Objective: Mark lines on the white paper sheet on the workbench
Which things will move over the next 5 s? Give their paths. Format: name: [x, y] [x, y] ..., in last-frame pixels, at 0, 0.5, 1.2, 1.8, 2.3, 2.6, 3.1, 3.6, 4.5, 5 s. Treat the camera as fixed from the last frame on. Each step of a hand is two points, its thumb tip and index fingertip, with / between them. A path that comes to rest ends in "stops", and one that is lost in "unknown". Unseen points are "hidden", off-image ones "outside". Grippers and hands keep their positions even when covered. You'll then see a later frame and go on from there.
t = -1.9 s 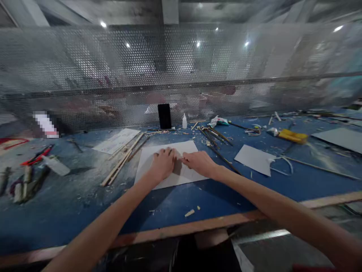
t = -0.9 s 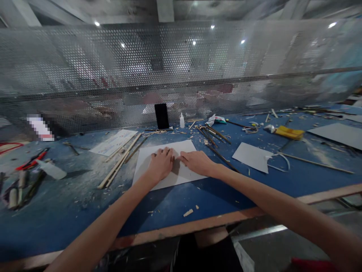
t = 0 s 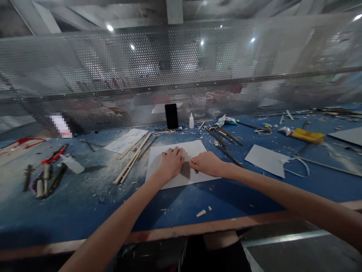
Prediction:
short dark pencil: [194, 166] [189, 163] [192, 160] [201, 156] [199, 160] [198, 161] [199, 161] [202, 156] [202, 155] [204, 153]
right hand: [191, 163]/[196, 169] [188, 160]/[190, 162] [192, 158]/[194, 160] [198, 151]/[202, 160] [196, 155]/[200, 163] [195, 156]/[199, 163] [195, 157]/[200, 165] [198, 151]/[203, 160] [200, 149]/[203, 157] [202, 148]/[204, 156]

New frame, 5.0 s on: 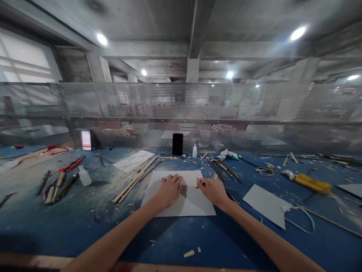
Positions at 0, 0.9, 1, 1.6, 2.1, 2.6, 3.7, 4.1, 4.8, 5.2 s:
right hand: [198, 180]/[200, 188] [197, 182]/[199, 191] [197, 181]/[199, 191] [195, 183]/[198, 192] [196, 187]/[200, 195] [197, 186]/[201, 194] [192, 187]/[195, 190] [195, 183]/[198, 189] stops

